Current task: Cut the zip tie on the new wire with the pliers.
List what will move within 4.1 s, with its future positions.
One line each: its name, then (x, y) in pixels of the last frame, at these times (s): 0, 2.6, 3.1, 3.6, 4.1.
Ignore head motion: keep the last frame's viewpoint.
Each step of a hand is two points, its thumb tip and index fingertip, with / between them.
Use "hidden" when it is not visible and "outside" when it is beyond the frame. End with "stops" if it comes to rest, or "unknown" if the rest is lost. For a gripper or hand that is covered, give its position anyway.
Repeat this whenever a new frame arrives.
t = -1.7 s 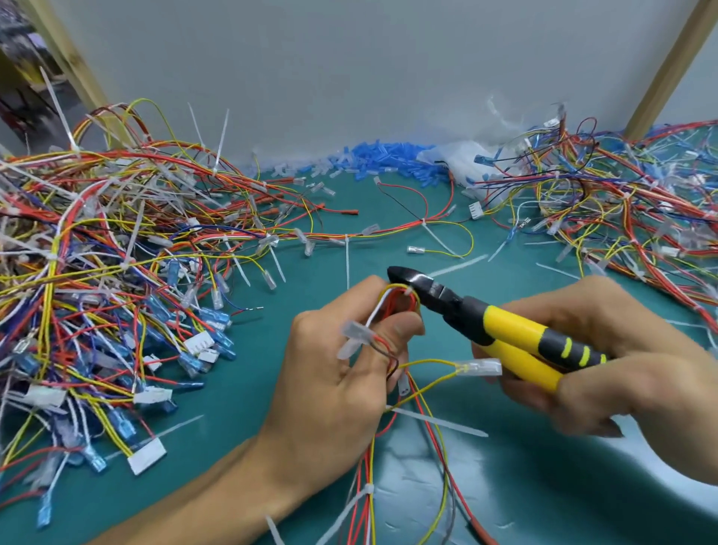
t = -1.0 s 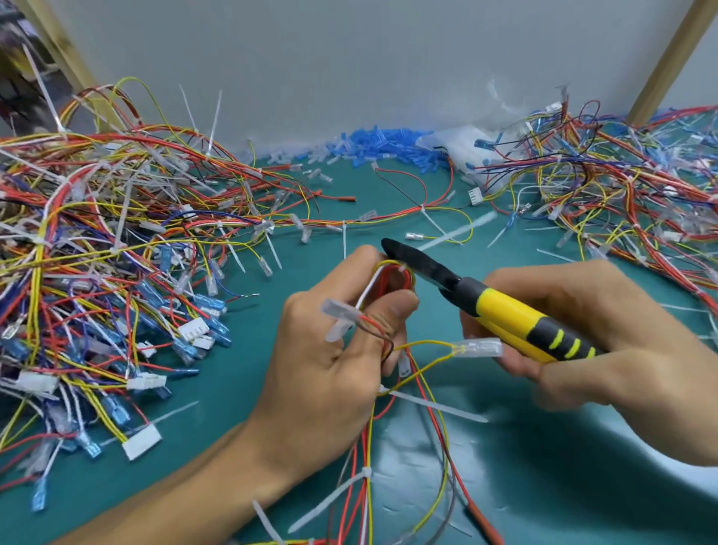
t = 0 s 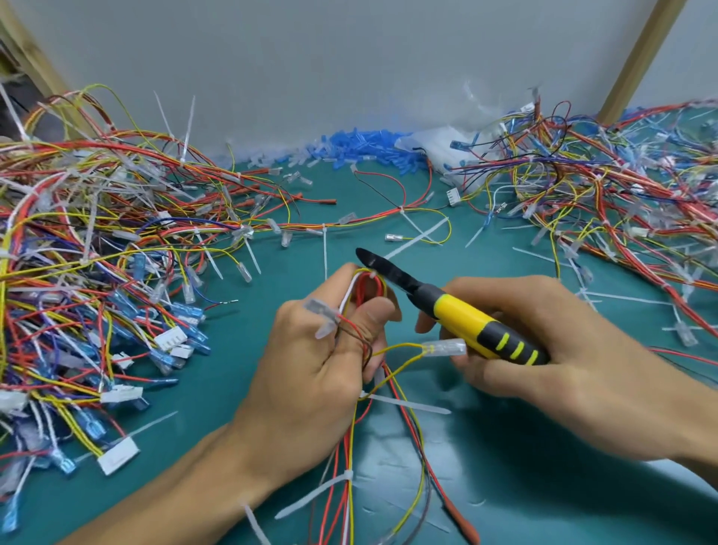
yellow and black cutting pliers: (440, 305) (451, 312) (453, 309) (440, 286) (442, 298)
multicolored wire harness with zip ties: (361, 388) (343, 404) (346, 401) (354, 385) (350, 418)
left hand: (385, 293)/(383, 325) (382, 296)/(392, 334) (385, 292)/(375, 346) (383, 282)/(371, 295) (372, 286)/(379, 336)
right hand: (464, 359)/(441, 342) (475, 379)/(425, 320) (438, 334)/(433, 325) (468, 345)/(466, 294) (453, 352)/(441, 298)

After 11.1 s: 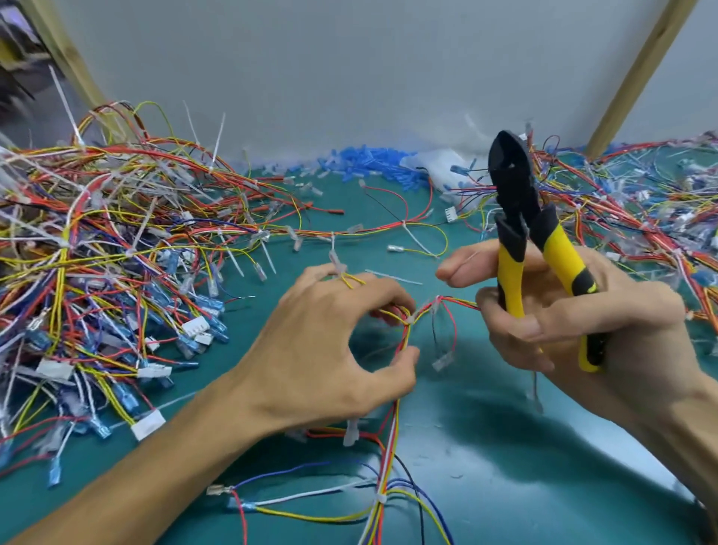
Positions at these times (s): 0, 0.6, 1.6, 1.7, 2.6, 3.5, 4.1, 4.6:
yellow and black cutting pliers: (530, 236) (479, 272) (453, 294) (456, 295) (444, 303) (445, 313) (446, 304) (448, 315)
multicolored wire harness with zip ties: (398, 382) (389, 354) (381, 344) (379, 345) (388, 354) (389, 362) (388, 356) (393, 364)
left hand: (418, 350)/(415, 317) (394, 281)/(381, 314) (382, 273)/(371, 305) (379, 273)/(367, 306) (391, 288)/(388, 301) (394, 296)/(389, 307) (393, 287)/(390, 303) (401, 298)/(397, 305)
right hand: (545, 336)/(467, 295) (477, 345)/(452, 292) (445, 356)/(434, 303) (449, 355)/(438, 302) (442, 360)/(435, 316) (429, 362)/(464, 348) (447, 360)/(451, 325) (449, 359)/(470, 343)

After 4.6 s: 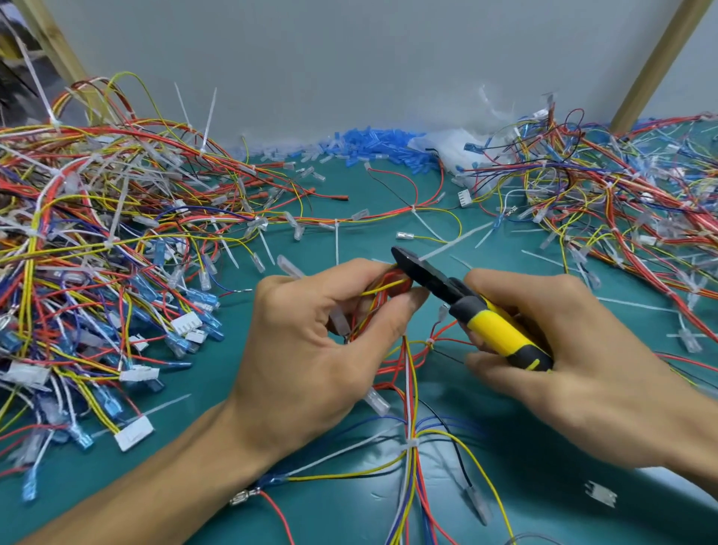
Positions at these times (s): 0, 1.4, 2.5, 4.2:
yellow and black cutting pliers: (469, 308) (514, 238) (429, 343) (414, 386)
multicolored wire harness with zip ties: (407, 365) (401, 351) (416, 344) (408, 361)
left hand: (415, 289)/(411, 298) (398, 265)/(380, 299) (358, 316)/(400, 256) (389, 275)/(390, 245)
right hand: (471, 359)/(496, 340) (515, 333)/(528, 298) (441, 345)/(419, 313) (429, 413)/(382, 361)

